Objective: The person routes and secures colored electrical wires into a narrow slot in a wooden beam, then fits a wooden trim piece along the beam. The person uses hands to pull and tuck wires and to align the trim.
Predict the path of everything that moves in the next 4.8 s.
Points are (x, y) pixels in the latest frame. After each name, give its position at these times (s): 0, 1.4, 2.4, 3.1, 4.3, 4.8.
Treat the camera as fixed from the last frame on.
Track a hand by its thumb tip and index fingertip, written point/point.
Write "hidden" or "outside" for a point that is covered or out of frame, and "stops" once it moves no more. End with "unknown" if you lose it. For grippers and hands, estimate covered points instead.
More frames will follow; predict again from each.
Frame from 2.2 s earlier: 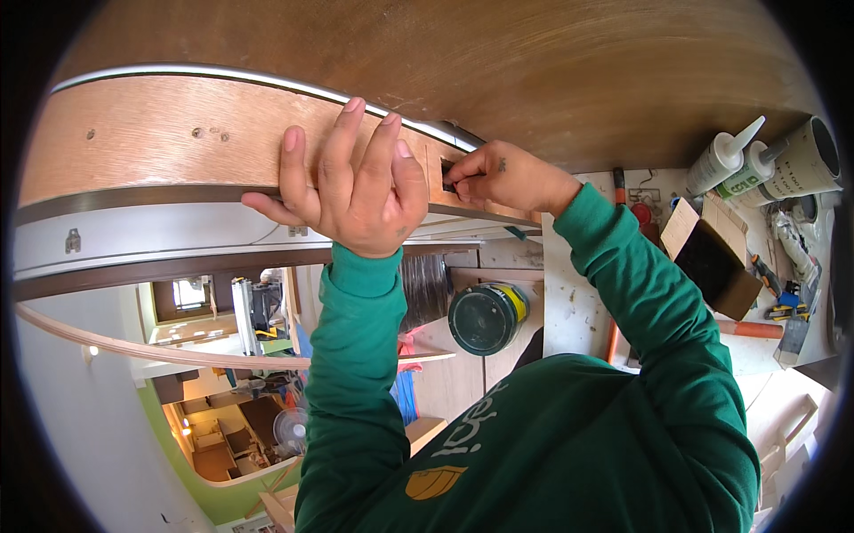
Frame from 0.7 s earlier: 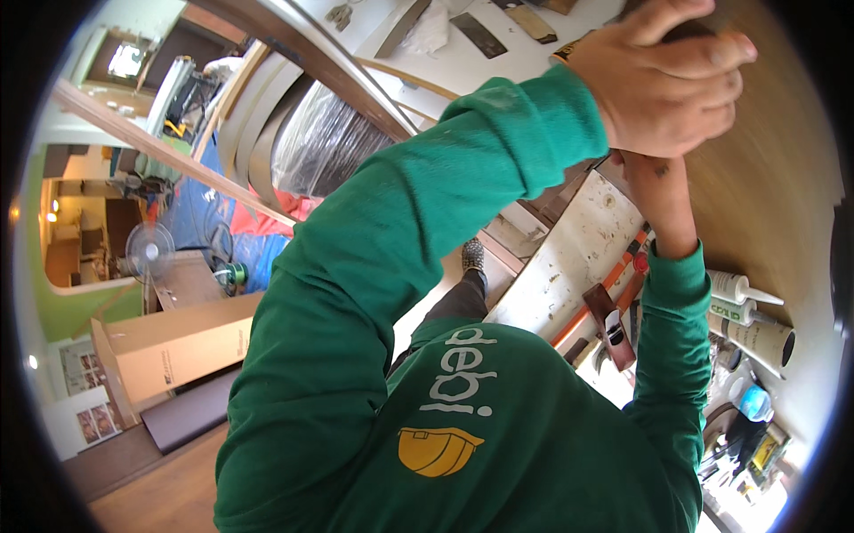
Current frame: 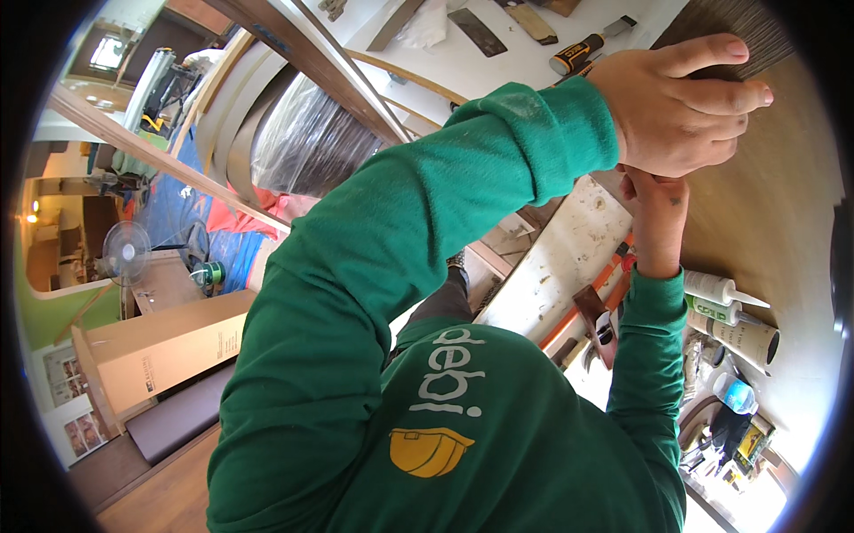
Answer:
left hand: (709, 132)/(708, 132) (687, 123)/(715, 127) (661, 85)/outside (659, 79)/outside (665, 81)/outside (656, 77)/outside
right hand: (625, 154)/(619, 164) (613, 174)/(605, 159) (589, 119)/(578, 127) (594, 139)/(588, 138) (595, 158)/(587, 148) (600, 166)/(593, 151)

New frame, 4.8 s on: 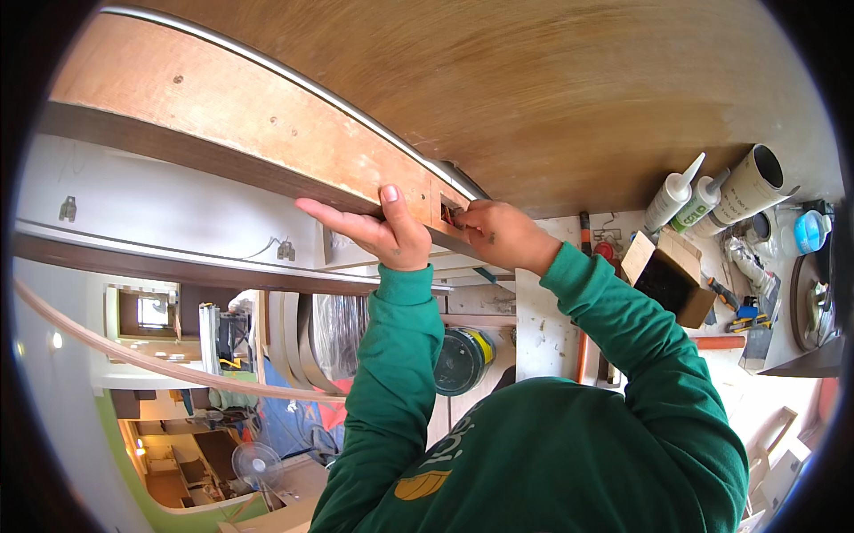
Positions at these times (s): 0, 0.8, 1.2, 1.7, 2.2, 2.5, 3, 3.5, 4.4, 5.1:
small white panel with hinges: (517, 288) (517, 288) (517, 288) (517, 288) (514, 287) (525, 304) (485, 305) (452, 297) stops
thin flat metal blade: hidden hidden hidden (496, 324) (495, 319) (498, 320) (492, 318) (495, 316) (501, 307) (504, 302)
left hand: (387, 186)/(295, 199) (437, 326)/(420, 314) (489, 380)/(491, 388) (523, 327)/(518, 315) (531, 293)/(529, 277) (536, 316)/(537, 313) (479, 316)/(485, 311) (447, 304)/(449, 296) (452, 297)/(454, 290) (454, 296)/(447, 280)
right hand: (471, 234)/(461, 228) (535, 340)/(544, 339) (493, 335)/(500, 327) (506, 334)/(513, 319) (508, 330)/(513, 322) (511, 326)/(513, 321) (507, 325)/(510, 323) (511, 327)/(513, 323) stops

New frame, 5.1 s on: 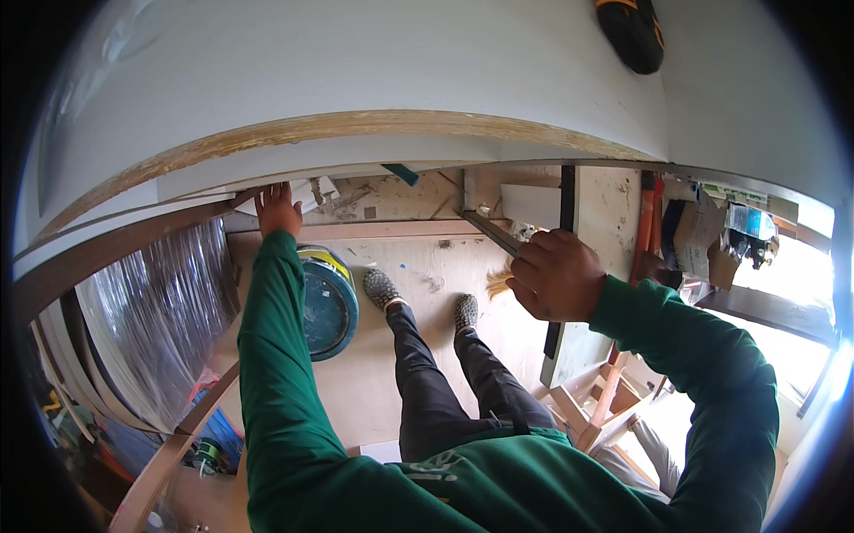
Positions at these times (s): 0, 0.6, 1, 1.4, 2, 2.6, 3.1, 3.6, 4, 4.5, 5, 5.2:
thin flat metal blade: (491, 232) (508, 236) (548, 275) hidden hidden hidden hidden hidden hidden hidden hidden hidden
left hand: (298, 205)/(285, 179) (374, 283)/(361, 259) (400, 381)/(385, 368) (402, 402)/(388, 395) (413, 388)/(407, 381) (405, 399)/(388, 391) (385, 406)/(374, 404) (412, 413)/(399, 415) (388, 411)/(382, 411) (394, 407)/(380, 410) (391, 410)/(373, 408) (400, 418)/(380, 415)
right hand: (518, 280)/(532, 278) (514, 280)/(524, 274) (534, 294)/(529, 277) (615, 431)/(610, 426) (600, 369)/(601, 368) (584, 357)/(584, 360) (580, 366)/(578, 370) (568, 360)/(567, 363) (561, 366)/(559, 369) (556, 368)/(553, 373) stops

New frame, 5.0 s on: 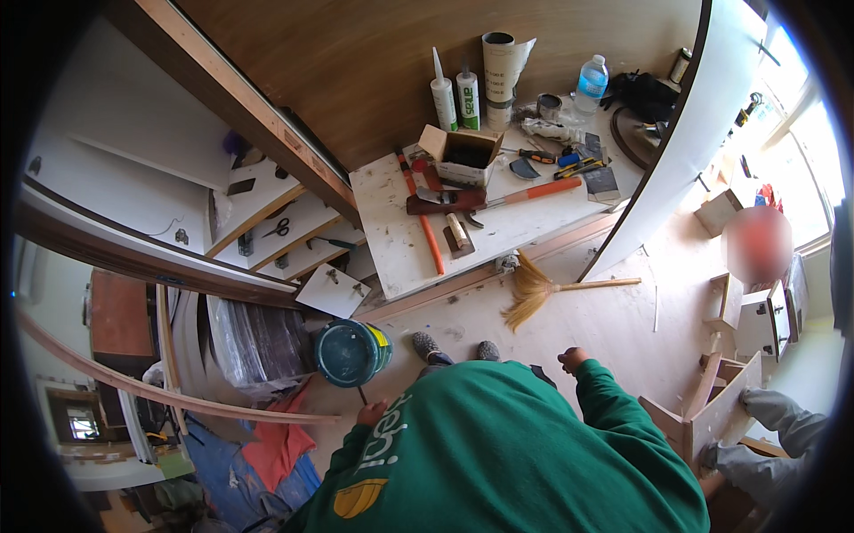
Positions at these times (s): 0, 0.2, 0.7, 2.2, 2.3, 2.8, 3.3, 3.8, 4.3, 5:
left hand: (385, 400)/(383, 408) (386, 401)/(383, 410) (388, 402)/(384, 409) (391, 394)/(386, 398) (392, 392)/(387, 396) (397, 390)/(390, 394) (400, 396)/(396, 403) (429, 398)/(427, 405) (423, 408)/(425, 413) (417, 401)/(418, 410)
right hand: (557, 358)/(560, 365) (556, 357)/(561, 364) (558, 356)/(563, 365) (548, 338)/(553, 346) (547, 334)/(552, 340) (550, 334)/(553, 333) (564, 342)/(566, 344) (597, 322)/(600, 320) (584, 316)/(585, 313) (584, 330)/(587, 325)

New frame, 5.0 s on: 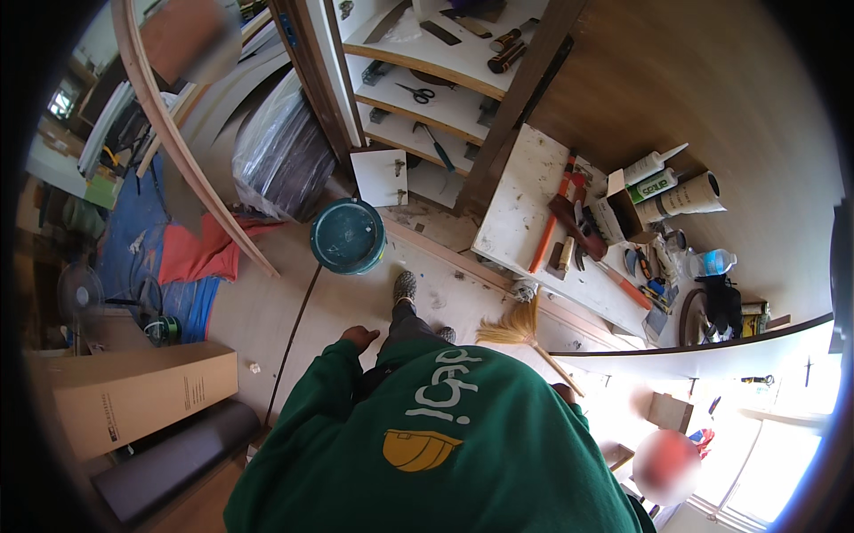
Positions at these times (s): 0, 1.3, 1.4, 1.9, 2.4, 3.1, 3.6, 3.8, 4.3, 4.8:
reddish-brown wooden hand plane: (578, 227) (578, 227) (578, 227) (578, 227) (578, 227) (573, 223) (572, 223) (577, 222) (555, 218) (536, 189)
left hand: (377, 332)/(368, 338) (378, 333)/(371, 336) (378, 334)/(371, 337) (375, 332)/(368, 335) (371, 346)/(360, 353) (363, 333)/(354, 341) (352, 336)/(343, 345) (348, 329)/(340, 338) (391, 213)/(387, 216) (461, 58)/(463, 47)
right hand: (542, 395)/(546, 394) (541, 392)/(540, 397) (541, 389)/(538, 396) (546, 362)/(544, 364) (561, 287)/(561, 287) (579, 250)/(592, 228) (577, 247)/(592, 231) (578, 247)/(596, 231) (543, 239)/(558, 243) (517, 209)/(541, 214)

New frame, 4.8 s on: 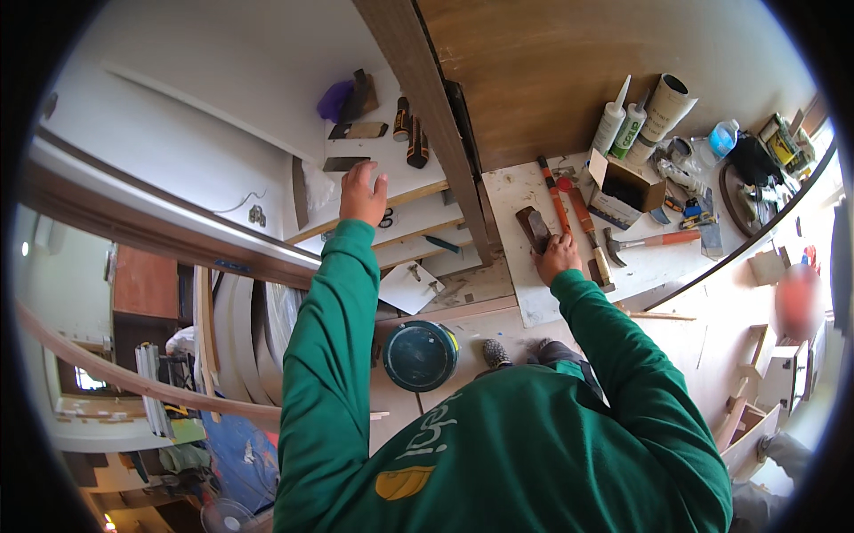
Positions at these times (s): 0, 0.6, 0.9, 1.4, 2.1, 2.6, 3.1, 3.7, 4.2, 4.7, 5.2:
reddish-brown wooden hand plane: (536, 232) (544, 201) (544, 201) (544, 201) (544, 201) (544, 201) (544, 201) (544, 201) (544, 201) (544, 201) (542, 234)
left hand: (381, 177)/(375, 165) (385, 163)/(379, 148) (384, 167)/(376, 150) (383, 174)/(377, 154) (385, 171)/(377, 156) (385, 171)/(378, 154) (384, 172)/(374, 153) (389, 170)/(375, 154) stops
right hand: (534, 254)/(556, 239) (471, 186)/(468, 188) (465, 184)/(464, 190) (467, 219)/(468, 194) (457, 225)/(469, 197) (452, 207)/(463, 164) (443, 182)/(454, 126) (460, 170)/(459, 131) (467, 140)/(471, 139) (468, 147)/(471, 145) (546, 256)/(546, 237)

